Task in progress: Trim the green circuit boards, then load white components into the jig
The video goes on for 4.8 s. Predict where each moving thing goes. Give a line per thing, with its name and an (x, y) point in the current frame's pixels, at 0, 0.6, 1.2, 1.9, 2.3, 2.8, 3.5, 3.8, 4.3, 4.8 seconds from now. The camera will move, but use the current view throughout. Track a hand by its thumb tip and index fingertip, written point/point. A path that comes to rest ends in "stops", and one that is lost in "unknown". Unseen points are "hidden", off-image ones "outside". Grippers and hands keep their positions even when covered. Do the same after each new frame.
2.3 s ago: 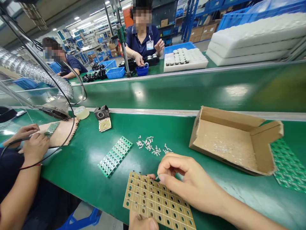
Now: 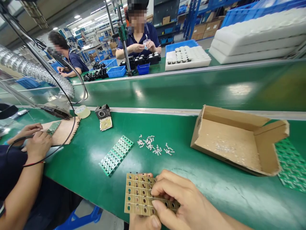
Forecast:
left hand: (152, 218)/(151, 174) (151, 217)/(150, 182) (152, 210)/(147, 183) (150, 206)/(145, 182) (152, 201)/(142, 174) (161, 208)/(145, 177) (165, 214)/(139, 180) (145, 196)/(142, 178) (142, 199)/(132, 174) (143, 201)/(139, 174)
right hand: (160, 197)/(158, 204) (157, 194)/(159, 212) (157, 193)/(153, 201) (161, 190)/(152, 194) (162, 184)/(155, 191) (165, 190)/(160, 194) (165, 201)/(162, 205) (170, 154)/(170, 159) (161, 146)/(158, 150) (163, 144)/(162, 147)

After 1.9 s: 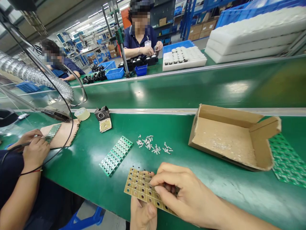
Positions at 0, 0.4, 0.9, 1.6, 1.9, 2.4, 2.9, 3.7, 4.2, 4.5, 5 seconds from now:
left hand: (149, 203)/(144, 180) (151, 198)/(141, 173) (159, 205)/(144, 176) (163, 210)/(139, 179) (144, 195)/(141, 177) (141, 197)/(132, 174) (142, 199)/(138, 173) (149, 202)/(142, 174) (150, 207)/(142, 174) (150, 209)/(141, 178) (151, 209)/(143, 171)
right hand: (159, 187)/(151, 192) (161, 182)/(154, 189) (163, 188)/(158, 192) (164, 198)/(160, 202) (168, 152)/(168, 157) (159, 146)/(157, 149) (161, 143)/(160, 146) (156, 170)/(157, 179) (154, 192)/(157, 202) (153, 194)/(158, 205) (153, 195)/(157, 206)

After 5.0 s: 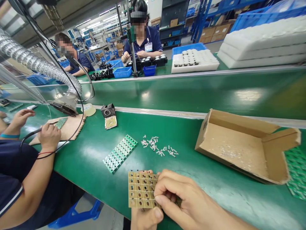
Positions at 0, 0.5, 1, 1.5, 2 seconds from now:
left hand: (156, 209)/(148, 170) (156, 208)/(148, 171) (155, 210)/(147, 178) (155, 211)/(146, 177) (149, 202)/(139, 179)
right hand: (159, 195)/(162, 206) (160, 196)/(162, 207) (162, 200)/(159, 207) (160, 199)/(161, 212) (172, 154)/(169, 158)

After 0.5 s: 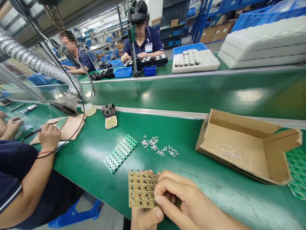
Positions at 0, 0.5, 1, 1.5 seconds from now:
left hand: (157, 208)/(149, 171) (156, 210)/(147, 178) (155, 211)/(147, 177) (149, 202)/(139, 179)
right hand: (160, 196)/(162, 207) (162, 201)/(159, 207) (160, 199)/(161, 212) (172, 155)/(169, 158)

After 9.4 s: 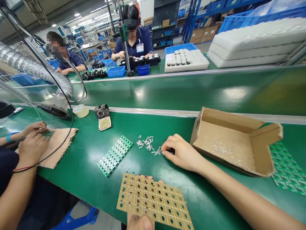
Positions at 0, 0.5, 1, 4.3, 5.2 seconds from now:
right hand: (165, 151)/(164, 155) (169, 149)/(167, 153) (164, 193)/(152, 206) (177, 153)/(175, 156) (171, 154)/(170, 154)

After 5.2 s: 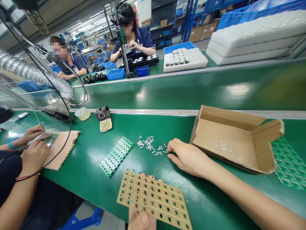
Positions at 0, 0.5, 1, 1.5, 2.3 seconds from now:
right hand: (172, 153)/(171, 153) (169, 150)/(171, 155) (156, 181)/(162, 190) (158, 191)/(159, 202) (158, 194)/(161, 206)

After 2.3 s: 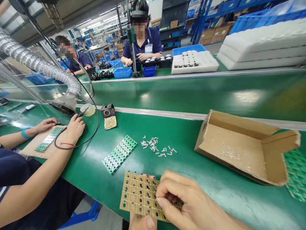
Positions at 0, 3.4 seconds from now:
right hand: (163, 195)/(165, 207) (176, 166)/(172, 173)

